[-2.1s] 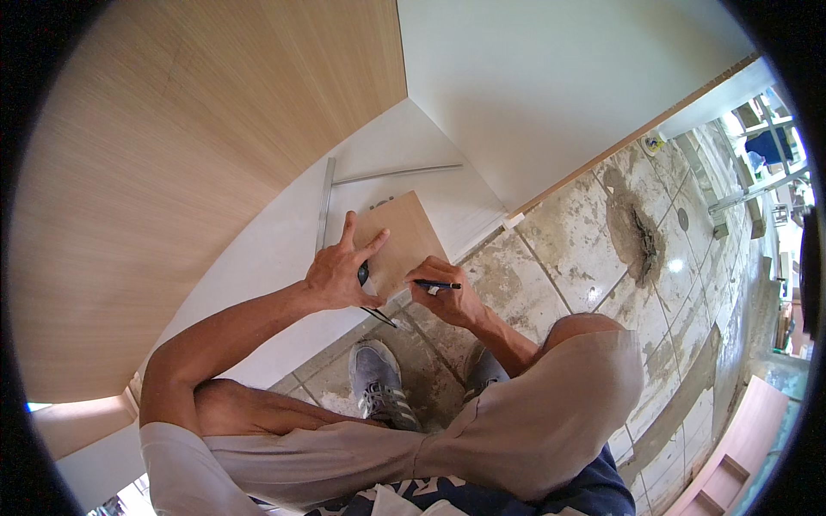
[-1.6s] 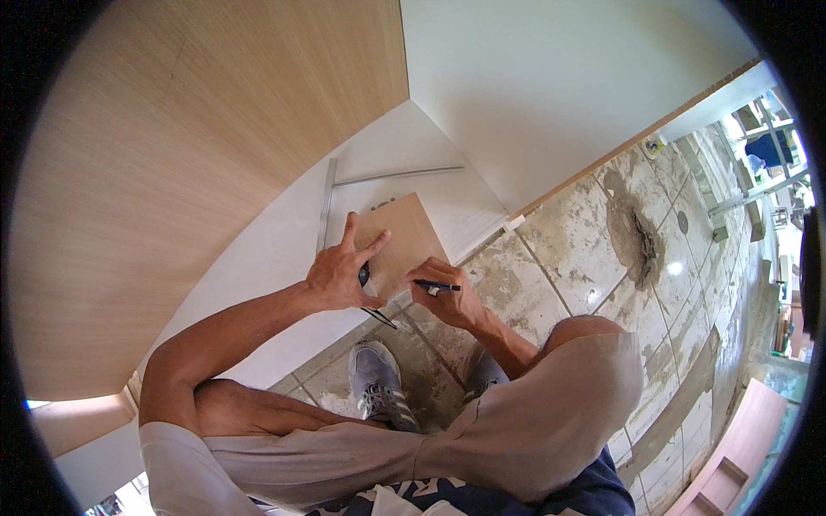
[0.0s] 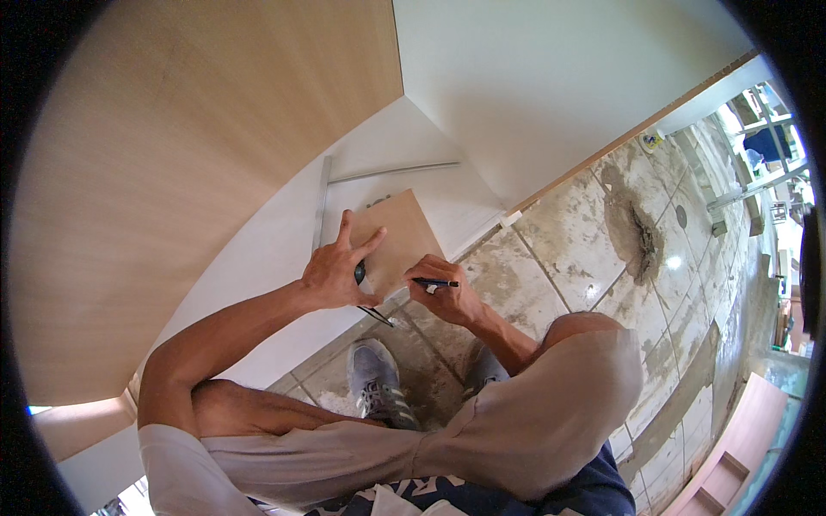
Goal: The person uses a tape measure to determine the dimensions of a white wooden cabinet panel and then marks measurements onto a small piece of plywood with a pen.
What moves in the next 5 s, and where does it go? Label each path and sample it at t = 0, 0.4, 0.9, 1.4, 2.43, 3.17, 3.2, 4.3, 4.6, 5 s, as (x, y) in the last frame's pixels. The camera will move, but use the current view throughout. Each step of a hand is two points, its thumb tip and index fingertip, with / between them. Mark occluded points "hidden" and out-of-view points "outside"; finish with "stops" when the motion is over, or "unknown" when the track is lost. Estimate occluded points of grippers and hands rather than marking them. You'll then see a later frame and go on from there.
black and blue pen: (434, 283) (432, 282) (490, 265) (490, 265) (438, 278) (441, 282) (441, 282) (443, 278) (460, 264) (571, 212)
black tape measure with strap: (359, 271) (358, 271) (358, 268) (357, 266) (358, 266) (359, 266) (360, 266) (358, 268) (359, 265) (362, 213)
left hand: (374, 306)/(383, 231) (374, 306)/(382, 231) (372, 304)/(384, 226) (373, 306)/(380, 219) (368, 304)/(383, 223) (369, 304)/(383, 222) (369, 304)/(383, 223) (370, 304)/(383, 225) (371, 304)/(382, 223) (389, 241)/(377, 190)
right hand: (412, 290)/(410, 279) (414, 283)/(411, 277) (473, 256)/(457, 256) (470, 258)/(454, 257) (419, 281)/(415, 274) (417, 284)/(416, 276) (418, 285)/(417, 277) (418, 283)/(418, 275) (433, 264)/(432, 266) (544, 206)/(527, 203)

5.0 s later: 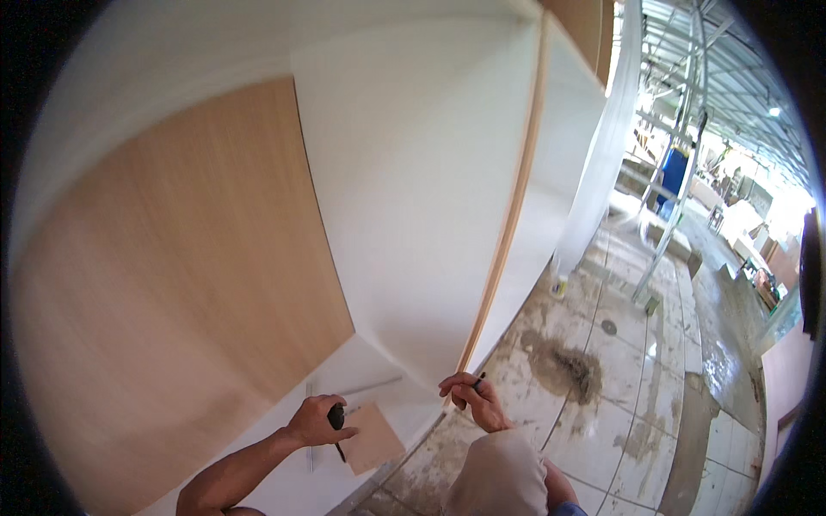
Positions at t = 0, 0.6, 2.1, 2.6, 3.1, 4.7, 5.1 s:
black and blue pen: (476, 383) (479, 360) (434, 426) (414, 430) (399, 443) (370, 419) (371, 418)
black tape measure with strap: (336, 417) (343, 390) (350, 433) (343, 431) stops
left hand: (357, 434)/(344, 400) (358, 408)/(349, 386) (358, 450)/(352, 426) (354, 449)/(341, 417) stops
right hand: (455, 387)/(443, 389) (455, 353)/(433, 367) (422, 413)/(401, 434) (393, 432)/(387, 429) (380, 450)/(374, 444) (355, 424)/(353, 418) (355, 422)/(354, 417)

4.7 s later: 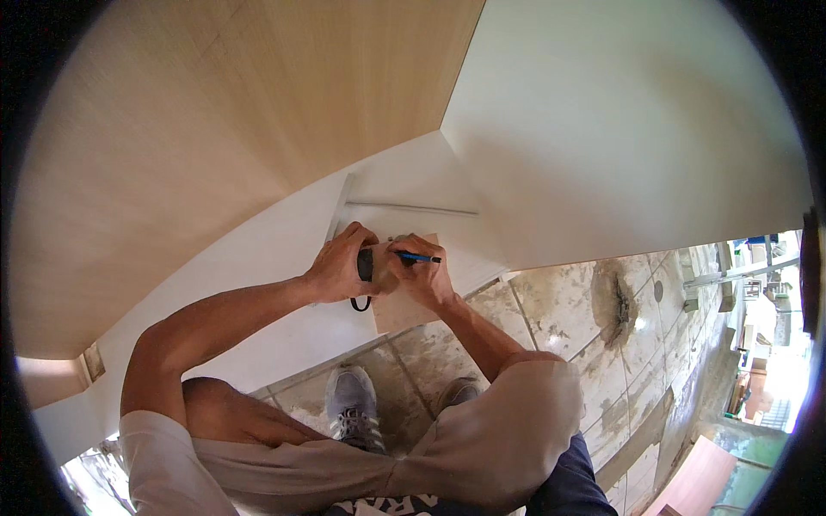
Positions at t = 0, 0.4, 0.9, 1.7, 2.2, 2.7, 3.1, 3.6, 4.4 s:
black and blue pen: (416, 257) (418, 257) (420, 260) (424, 258) (419, 259) (433, 255) (430, 256) (428, 255) (440, 254)
right hand: (393, 257)/(393, 248) (395, 255)/(396, 248) (395, 259)/(396, 252) (400, 257)/(397, 249) (397, 258)/(396, 250) (409, 252)/(405, 243) (406, 253)/(403, 243) (405, 253)/(403, 244) (411, 250)/(409, 240)

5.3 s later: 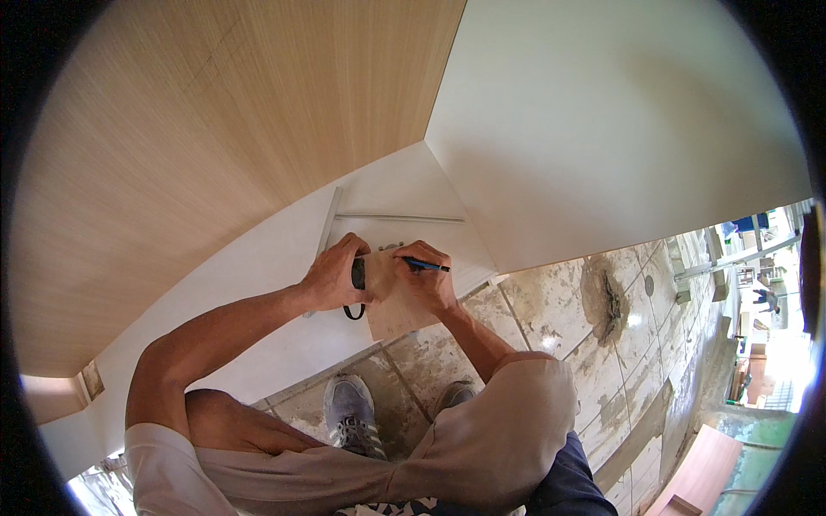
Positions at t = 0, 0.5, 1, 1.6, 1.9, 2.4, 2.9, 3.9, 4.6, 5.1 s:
small square plywood piece: (396, 294) (397, 294) (398, 292) (398, 293) (398, 293) (399, 294) (399, 292) (396, 302) (484, 364) (497, 371)
black and blue pen: (425, 264) (423, 264) (426, 263) (430, 263) (437, 264) (434, 264) (434, 265) (451, 315) (534, 388) (536, 401)
black tape measure with strap: (357, 273) (357, 273) (357, 273) (358, 273) (357, 273) (358, 273) (359, 273) (311, 223) (376, 220) (373, 226)
left hand: (373, 301)/(364, 254) (371, 301)/(363, 254) (373, 301)/(363, 254) (371, 302)/(364, 254) (372, 300)/(364, 255) (373, 301)/(364, 255) (373, 300)/(365, 254) (317, 238)/(308, 226) (372, 227)/(376, 208) (372, 238)/(374, 220)
right hand: (400, 262)/(397, 255) (399, 262)/(396, 254) (401, 261)/(401, 254) (407, 258)/(402, 251) (412, 257)/(409, 251) (410, 259)/(409, 252) (412, 257)/(410, 252) (429, 324)/(428, 316) (504, 392)/(501, 386) (519, 398)/(514, 392)

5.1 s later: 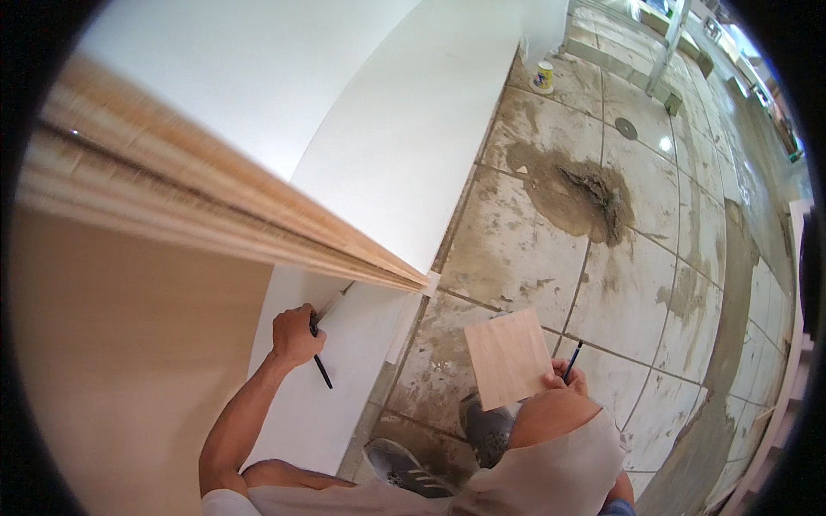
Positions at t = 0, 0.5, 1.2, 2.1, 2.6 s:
small square plywood piece: (508, 359) (591, 419) outside hidden hidden
black and blue pen: (572, 361) (633, 448) outside hidden hidden
black tape measure with strap: (314, 324) (316, 339) (323, 348) (719, 425) hidden
left hand: (319, 333)/(312, 318) (325, 346)/(314, 333) (329, 347)/(307, 319) (752, 390)/(726, 385) unknown
right hand: (546, 373)/(543, 365) (614, 453)/(605, 448) outside unknown

